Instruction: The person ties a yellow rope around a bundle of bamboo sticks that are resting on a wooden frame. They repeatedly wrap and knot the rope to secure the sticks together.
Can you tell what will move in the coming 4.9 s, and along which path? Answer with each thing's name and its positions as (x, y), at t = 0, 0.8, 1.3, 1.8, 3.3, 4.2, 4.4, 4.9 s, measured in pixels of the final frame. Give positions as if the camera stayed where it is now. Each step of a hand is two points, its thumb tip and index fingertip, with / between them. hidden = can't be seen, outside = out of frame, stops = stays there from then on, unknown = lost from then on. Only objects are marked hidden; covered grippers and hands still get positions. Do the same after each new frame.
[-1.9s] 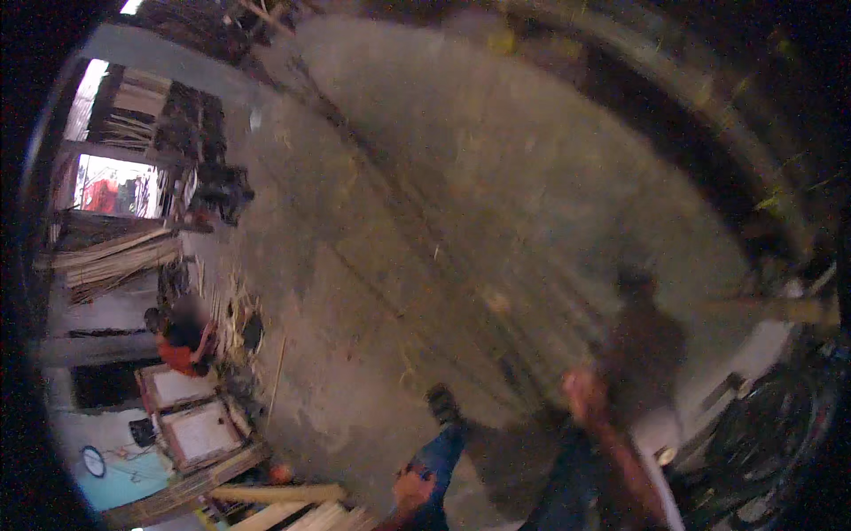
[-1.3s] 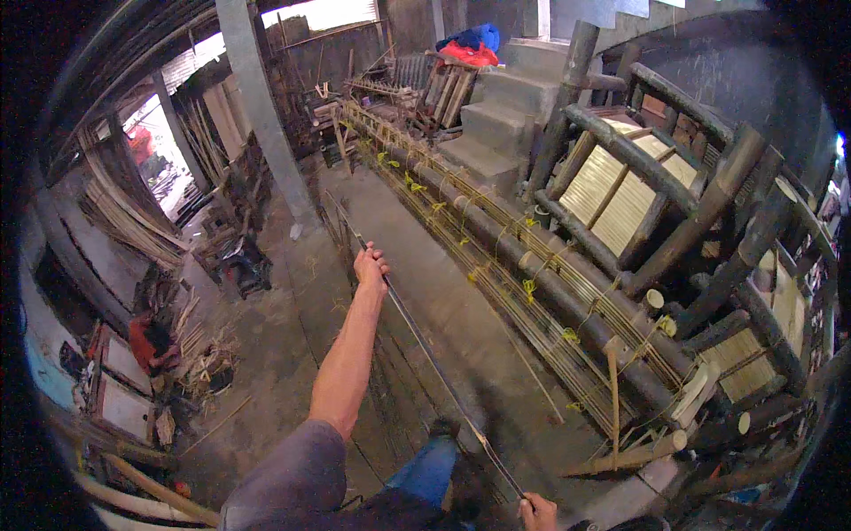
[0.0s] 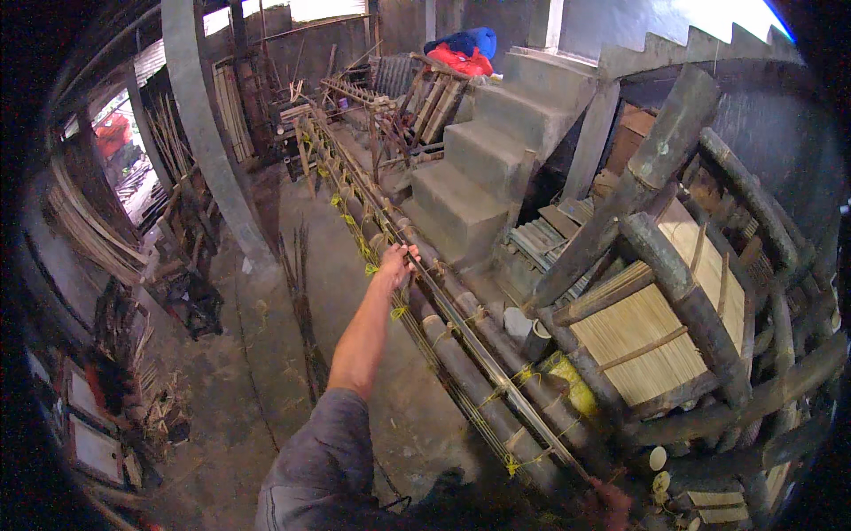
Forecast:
long thin bamboo strip: (459, 321) (585, 457) (588, 465) (552, 448) (449, 326) stops
yellow rope: hidden (642, 518) (642, 518) (619, 508) (604, 506) (637, 511) stops
yellow rope: hidden hidden hidden outside outside (655, 504) (609, 515) (653, 454)
left hand: (405, 246)/(407, 243) (632, 493)/(635, 490) (619, 488)/(604, 486) (612, 504)/(612, 498) (653, 439)/(643, 431) outside outside (657, 397)/(663, 388)
right hand: (588, 497)/(592, 485) (579, 529)/(582, 525) (689, 530)/(685, 523) outside outside (692, 510)/(685, 507) outside outside

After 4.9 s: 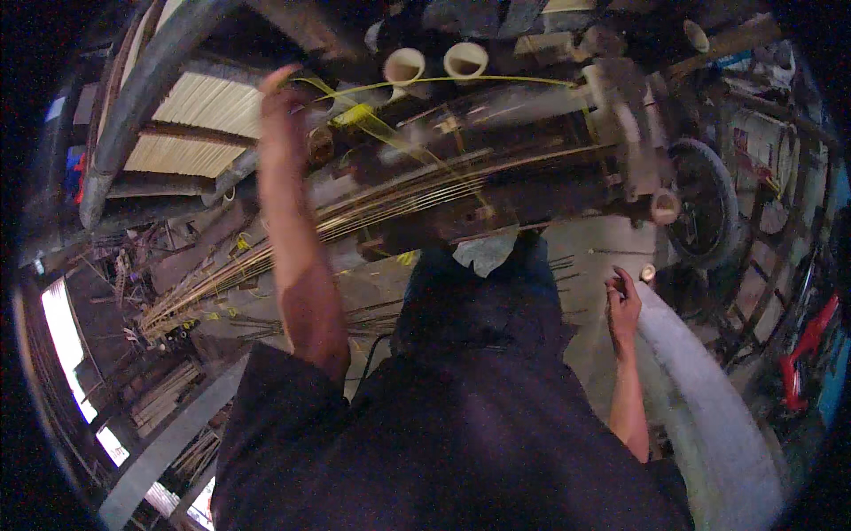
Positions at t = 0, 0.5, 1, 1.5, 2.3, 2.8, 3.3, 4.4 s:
yellow rope: (379, 106) (608, 139) (608, 139) (608, 139) (608, 139) (608, 139) (608, 139) hidden
yellow rope: (354, 214) (352, 220) (318, 201) (349, 220) (359, 210) stops
yellow rope: hidden (267, 231) (267, 231) (271, 250) (279, 281) (295, 272) (298, 228) (297, 239)
left hand: (294, 83)/(291, 67) (328, 189)/(330, 171) (387, 207)/(382, 202) (341, 108)/(357, 122) (295, 245)/(299, 239) (315, 248)/(316, 244) (290, 150)/(303, 155) (248, 261)/(254, 259)
right hand: (610, 289)/(616, 269) (409, 275)/(414, 264) (310, 137)/(313, 118) (395, 301)/(389, 291) (277, 286)/(284, 274) (257, 252)/(251, 234) (317, 311)/(296, 295) (264, 315)/(267, 307)

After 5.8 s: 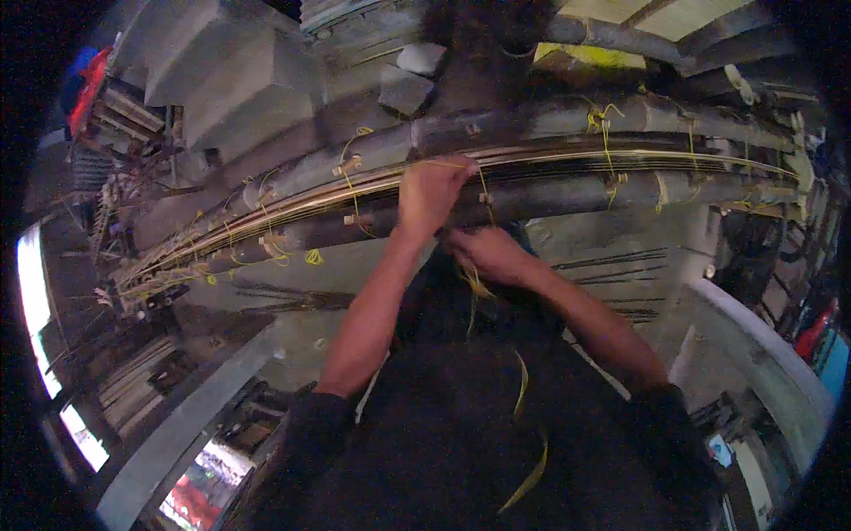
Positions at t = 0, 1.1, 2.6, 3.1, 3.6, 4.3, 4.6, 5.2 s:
yellow rope: (484, 212) hidden hidden hidden (477, 177) (477, 177) (477, 177) hidden
yellow rope: (352, 192) (322, 167) (336, 204) stops
yellow rope: (266, 219) (266, 219) (266, 219) (266, 219) (266, 219) (266, 219) (266, 219) (217, 221)
left hand: (467, 155)/(471, 157) (362, 192)/(368, 178) (109, 329)/(98, 317) (101, 329)/(92, 324) (177, 244)/(173, 240) (209, 217)/(221, 222) (207, 228)/(216, 228) (284, 225)/(286, 218)
right hand: (452, 235)/(444, 225) (297, 211)/(300, 193) (175, 338)/(168, 323) (162, 328)/(156, 313) (300, 208)/(316, 198) (308, 259)/(306, 247) (276, 283)/(272, 275) (210, 205)/(217, 189)

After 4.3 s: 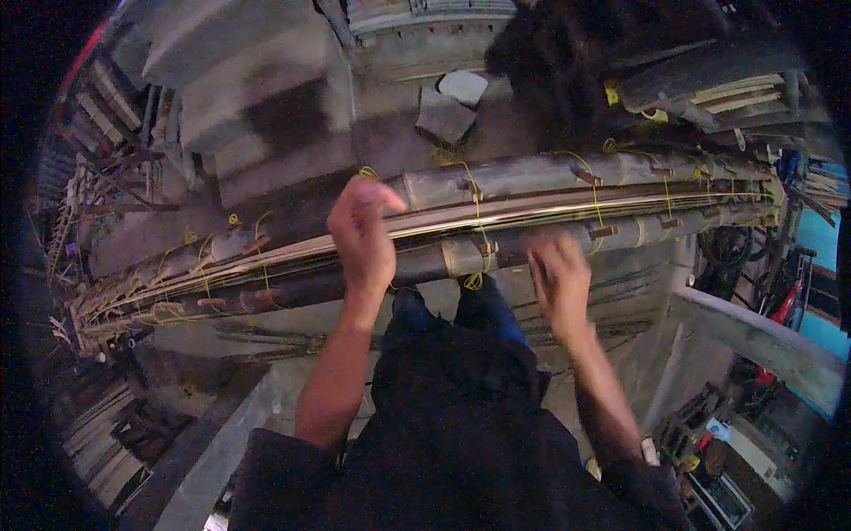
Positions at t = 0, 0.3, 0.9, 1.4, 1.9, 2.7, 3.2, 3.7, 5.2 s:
yellow rope: (479, 223) (479, 223) (382, 198) (491, 215) (466, 214) (466, 214) (466, 214) (466, 214) hidden
yellow rope: (371, 175) (371, 175) (371, 175) (371, 175) (384, 236) (355, 225) (353, 159) (377, 186) hidden
yellow rope: hidden hidden hidden hidden hidden (262, 259) (262, 259) (262, 259) (199, 280)
left hand: (399, 183)/(404, 199) (393, 199)/(395, 205) (472, 221)/(463, 215) (490, 173)/(486, 183) (377, 154)/(388, 161) (374, 237)/(374, 237) (376, 232)/(372, 242) (377, 228)/(369, 242) (280, 265)/(281, 251)
right hand: (526, 261)/(526, 246) (526, 285)/(524, 274) (432, 159)/(430, 143) (437, 317)/(429, 306) (417, 338)/(410, 313) (324, 173)/(332, 142) (359, 162)/(369, 167) (367, 124)/(371, 128) (192, 293)/(186, 276)

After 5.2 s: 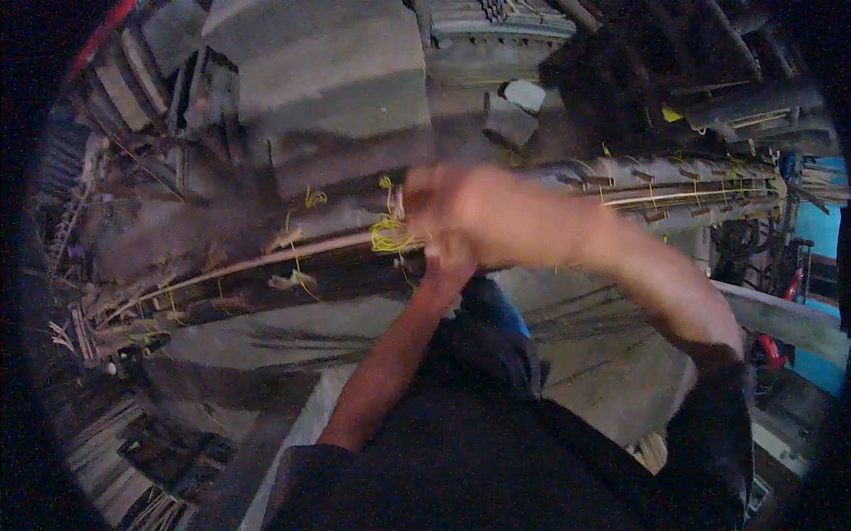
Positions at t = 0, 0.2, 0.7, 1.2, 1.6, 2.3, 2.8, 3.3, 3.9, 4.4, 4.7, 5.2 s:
yellow rope: (392, 235) (401, 227) (494, 210) (501, 233) (501, 233) (501, 233) (501, 233) (501, 233) (501, 233) hidden hidden hidden
yellow rope: (401, 230) (401, 230) (401, 230) (401, 230) (388, 270) (347, 225) (404, 240) (297, 256) hidden hidden hidden hidden
yellow rope: hidden hidden hidden hidden hidden hidden hidden (215, 286) (275, 348) (246, 205) (316, 221) (305, 256)
left hand: (486, 226)/(483, 213) (489, 223)/(488, 212) (484, 133)/(480, 158) (352, 145)/(358, 142) (369, 206)/(372, 194) (401, 235)/(395, 236) (394, 142)/(390, 158) (226, 188)/(244, 185) (252, 264)/(260, 244) (223, 219)/(243, 242) (322, 144)/(319, 168) (221, 182)/(229, 176)
right hand: (459, 234)/(442, 212) (475, 146)/(473, 131) (527, 247)/(519, 230) (499, 313)/(506, 293) (403, 316)/(403, 299) (390, 316)/(379, 300) (459, 316)/(457, 301) (511, 299)/(522, 283) (315, 315)/(320, 289) (282, 209)/(281, 204) (323, 324)/(318, 315) (259, 346)/(258, 331)

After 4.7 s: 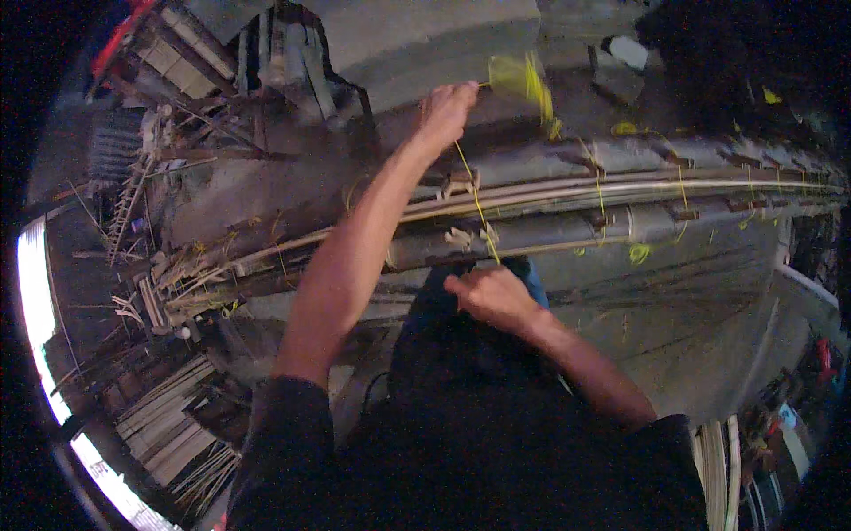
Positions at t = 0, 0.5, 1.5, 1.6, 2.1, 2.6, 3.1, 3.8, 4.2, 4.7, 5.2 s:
yellow rope: (479, 186) (472, 225) (472, 225) (472, 225) (472, 225) hidden hidden hidden hidden hidden hidden
yellow rope: hidden (385, 237) (364, 206) (356, 236) (336, 249) hidden hidden hidden hidden hidden hidden
yellow rope: hidden hidden (255, 245) (255, 245) (248, 270) (246, 240) (266, 227) (241, 255) (229, 271) (229, 271) hidden
yellow rope: hidden hidden hidden hidden (206, 259) (206, 259) (206, 259) (219, 329) (256, 237) (251, 241) (280, 176)
left hand: (481, 102)/(473, 128) (353, 137)/(358, 131) (344, 185)/(347, 200) (359, 150)/(359, 171) (262, 221)/(270, 209) (296, 241)/(298, 236) (288, 177)/(293, 191) (245, 255)/(242, 245) (254, 250)/(254, 244) (220, 192)/(229, 198) (244, 197)/(250, 187)
right hand: (466, 296)/(460, 287) (391, 320)/(389, 302) (359, 310)/(351, 298) (368, 315)/(358, 301) (292, 311)/(300, 308) (236, 207)/(246, 196) (311, 313)/(307, 301) (174, 291)/(178, 278) (216, 265)/(216, 254) (264, 311)/(257, 300) (294, 349)/(304, 343)

